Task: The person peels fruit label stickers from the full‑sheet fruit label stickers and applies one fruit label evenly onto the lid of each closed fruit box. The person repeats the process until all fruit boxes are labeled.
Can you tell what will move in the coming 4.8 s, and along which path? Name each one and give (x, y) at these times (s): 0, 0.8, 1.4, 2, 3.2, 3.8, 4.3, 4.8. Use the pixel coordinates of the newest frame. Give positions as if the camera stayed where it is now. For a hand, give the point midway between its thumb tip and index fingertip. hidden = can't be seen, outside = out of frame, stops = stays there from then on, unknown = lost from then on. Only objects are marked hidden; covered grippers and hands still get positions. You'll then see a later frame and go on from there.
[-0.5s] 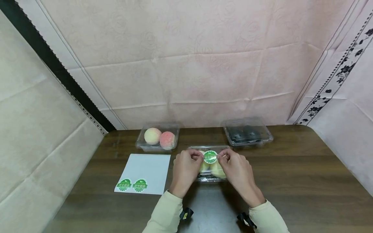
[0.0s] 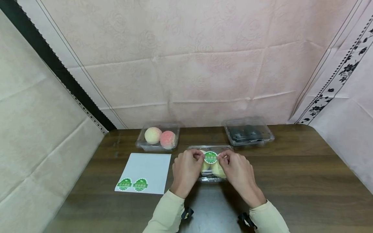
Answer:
left hand: (202, 156) (196, 148) (196, 147) (196, 147) (215, 180) (214, 165) (198, 155) (193, 161)
right hand: (218, 158) (223, 151) (222, 147) (222, 146) (212, 169) (206, 156) (223, 151) (229, 156)

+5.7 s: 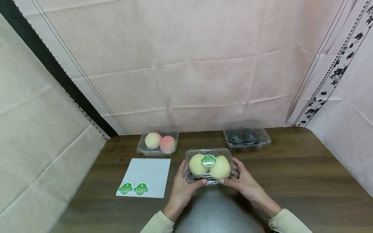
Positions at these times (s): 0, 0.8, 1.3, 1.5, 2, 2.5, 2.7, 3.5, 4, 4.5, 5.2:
round green fruit label sticker: (209, 161) (206, 158) (204, 155) (203, 153) (203, 146) (202, 143) (202, 142) (202, 139) (202, 136) stops
clear box of yellow fruit: (210, 167) (207, 164) (205, 161) (204, 158) (204, 152) (203, 148) (203, 148) (203, 144) (203, 141) stops
left hand: (193, 170) (190, 167) (188, 163) (188, 161) (188, 154) (187, 150) (187, 149) (190, 151) (189, 148) (188, 147) (186, 152)
right hand: (225, 168) (221, 165) (220, 162) (220, 160) (219, 154) (217, 151) (217, 150) (218, 149) (217, 146) (217, 145) (226, 150)

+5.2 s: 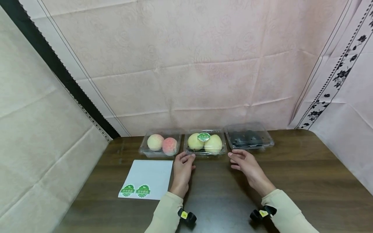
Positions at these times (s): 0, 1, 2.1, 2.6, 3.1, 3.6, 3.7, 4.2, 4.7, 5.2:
clear box of dark fruit: (249, 137) (249, 137) (249, 138) (251, 141) (252, 147) (251, 151) (251, 152) (253, 156) (252, 160) (251, 166)
left hand: (188, 153) (203, 160) (220, 164) (226, 161) (231, 157) (232, 160) (232, 160) (233, 163) (231, 168) (230, 175)
right hand: (229, 152) (270, 145) (268, 143) (272, 148) (274, 154) (275, 158) (275, 159) (276, 164) (276, 170) (277, 175)

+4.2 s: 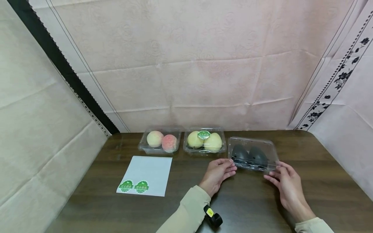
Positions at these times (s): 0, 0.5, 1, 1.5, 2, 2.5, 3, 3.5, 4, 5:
clear box of dark fruit: (252, 155) (252, 159) (251, 165) (249, 170) (245, 173) (237, 174) (229, 173) (221, 171) (217, 169) (214, 169)
left hand: (233, 162) (230, 167) (229, 173) (227, 178) (223, 183) (215, 187) (204, 179) (197, 175) (193, 173) (191, 170)
right hand: (275, 164) (275, 170) (275, 175) (274, 180) (271, 182) (264, 182) (255, 179) (246, 179) (241, 180) (238, 177)

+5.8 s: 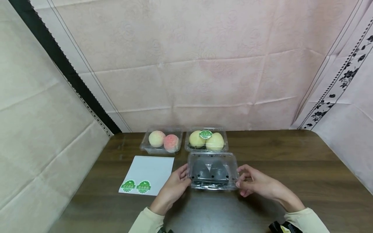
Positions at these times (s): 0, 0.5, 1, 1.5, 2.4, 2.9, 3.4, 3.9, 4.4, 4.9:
white sheet with green stickers: (147, 175) (147, 175) (147, 175) (147, 175) (147, 174) (149, 179) (146, 167) (162, 156) (180, 157) (192, 156)
left hand: (188, 171) (188, 172) (167, 168) (141, 169) (129, 180) (135, 172) (135, 160) (150, 148) (166, 148) (177, 147)
right hand: (235, 179) (236, 178) (232, 169) (234, 165) (236, 165) (236, 165) (234, 164) (217, 160) (206, 159) (214, 156)

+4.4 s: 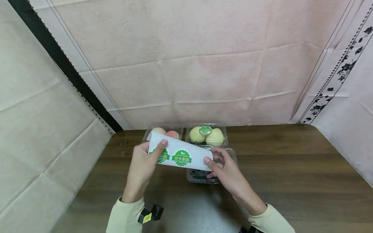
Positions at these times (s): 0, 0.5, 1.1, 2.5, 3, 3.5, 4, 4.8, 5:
white sheet with green stickers: (180, 152) (192, 151) (200, 146) (183, 142) (182, 138) (184, 137) (184, 134) stops
left hand: (166, 144) (178, 143) (188, 145) (188, 146) (189, 147) (191, 147) stops
right hand: (206, 154) (214, 151) (225, 144) (193, 152) (193, 152) (194, 151) stops

